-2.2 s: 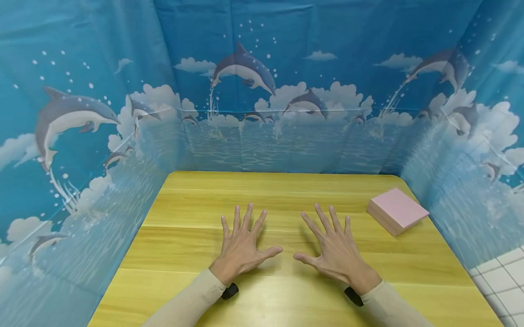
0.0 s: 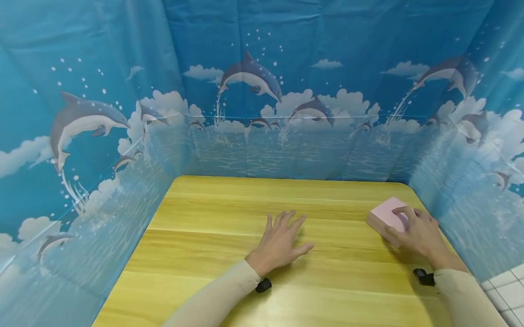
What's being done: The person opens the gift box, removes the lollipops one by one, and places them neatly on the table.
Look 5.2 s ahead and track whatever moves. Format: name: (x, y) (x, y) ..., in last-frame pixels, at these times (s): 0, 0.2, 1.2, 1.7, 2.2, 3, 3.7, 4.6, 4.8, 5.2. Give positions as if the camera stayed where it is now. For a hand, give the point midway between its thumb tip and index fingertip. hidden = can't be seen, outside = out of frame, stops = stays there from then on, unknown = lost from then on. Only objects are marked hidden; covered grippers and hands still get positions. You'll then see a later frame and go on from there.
pink gift box base: (391, 227) (386, 227) (346, 239) (330, 243) (313, 249) (291, 254) stops
pink gift box lid: (395, 216) (389, 216) (348, 228) (332, 232) (314, 236) (292, 241) stops
left hand: (317, 230) (324, 233) (341, 240) (324, 245) (305, 253) (285, 260) (282, 242) stops
right hand: (400, 219) (395, 222) (351, 235) (335, 240) (319, 245) (298, 251) (309, 243) (313, 243) stops

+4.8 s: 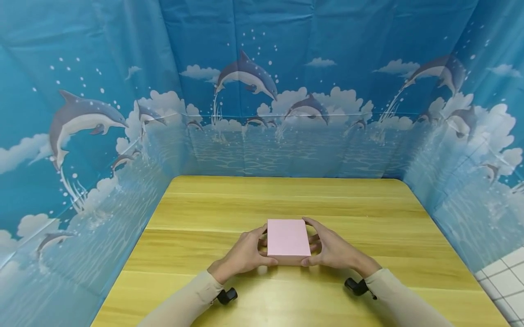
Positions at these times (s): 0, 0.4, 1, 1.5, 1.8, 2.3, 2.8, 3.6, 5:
pink gift box lid: (288, 238) (288, 235) (287, 236) (287, 231) (287, 226) (283, 216) (263, 202) (231, 215) (228, 227)
left hand: (284, 240) (282, 238) (281, 240) (280, 234) (279, 230) (277, 216) (256, 198) (226, 217) (277, 234)
right hand: (310, 238) (309, 235) (309, 236) (309, 230) (309, 225) (308, 209) (289, 198) (253, 219) (282, 235)

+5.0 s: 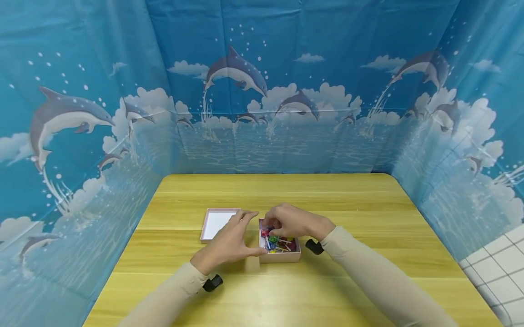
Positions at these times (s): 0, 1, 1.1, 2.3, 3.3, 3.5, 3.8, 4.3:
green lollipop: (273, 240) (273, 241) (273, 241) (291, 212) (307, 219) stops
right hand: (274, 231) (280, 243) (280, 243) (297, 213) (314, 220) (314, 220) (315, 219) (306, 214)

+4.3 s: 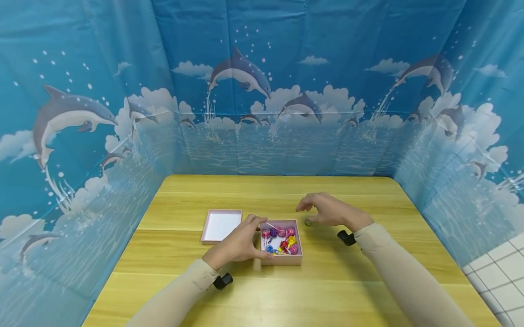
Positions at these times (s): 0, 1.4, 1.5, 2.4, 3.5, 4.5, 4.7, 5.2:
red lollipop: (284, 244) (282, 246) (281, 247) (278, 238) (290, 218) (307, 219) (310, 219) (312, 224)
right hand: (308, 217) (289, 251) (288, 250) (287, 237) (297, 219) (314, 221) (317, 221) (319, 226)

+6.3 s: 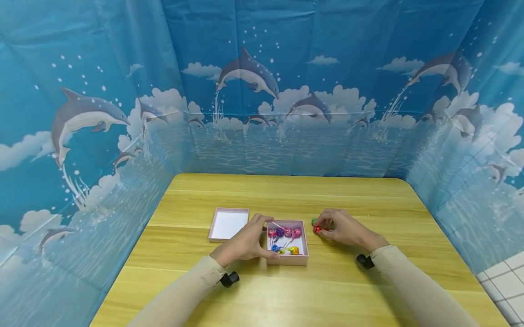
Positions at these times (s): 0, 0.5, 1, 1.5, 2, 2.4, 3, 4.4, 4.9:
yellow lollipop: (295, 250) (295, 250) (295, 250) (295, 250) (295, 250) (295, 250) (291, 250) (285, 242) (283, 240)
right hand: (325, 230) (325, 228) (322, 224) (306, 227) (297, 242) (298, 251) (301, 252) (294, 245) (291, 243)

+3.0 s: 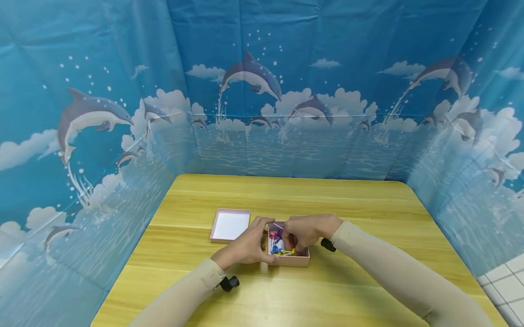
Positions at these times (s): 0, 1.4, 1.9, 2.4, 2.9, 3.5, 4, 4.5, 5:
yellow lollipop: (292, 251) (286, 243) (285, 241) (285, 239) (286, 238) (292, 232) (296, 229) (301, 226) (309, 223)
right hand: (302, 253) (295, 246) (292, 244) (293, 242) (295, 240) (297, 233) (302, 229) (307, 227) (313, 225)

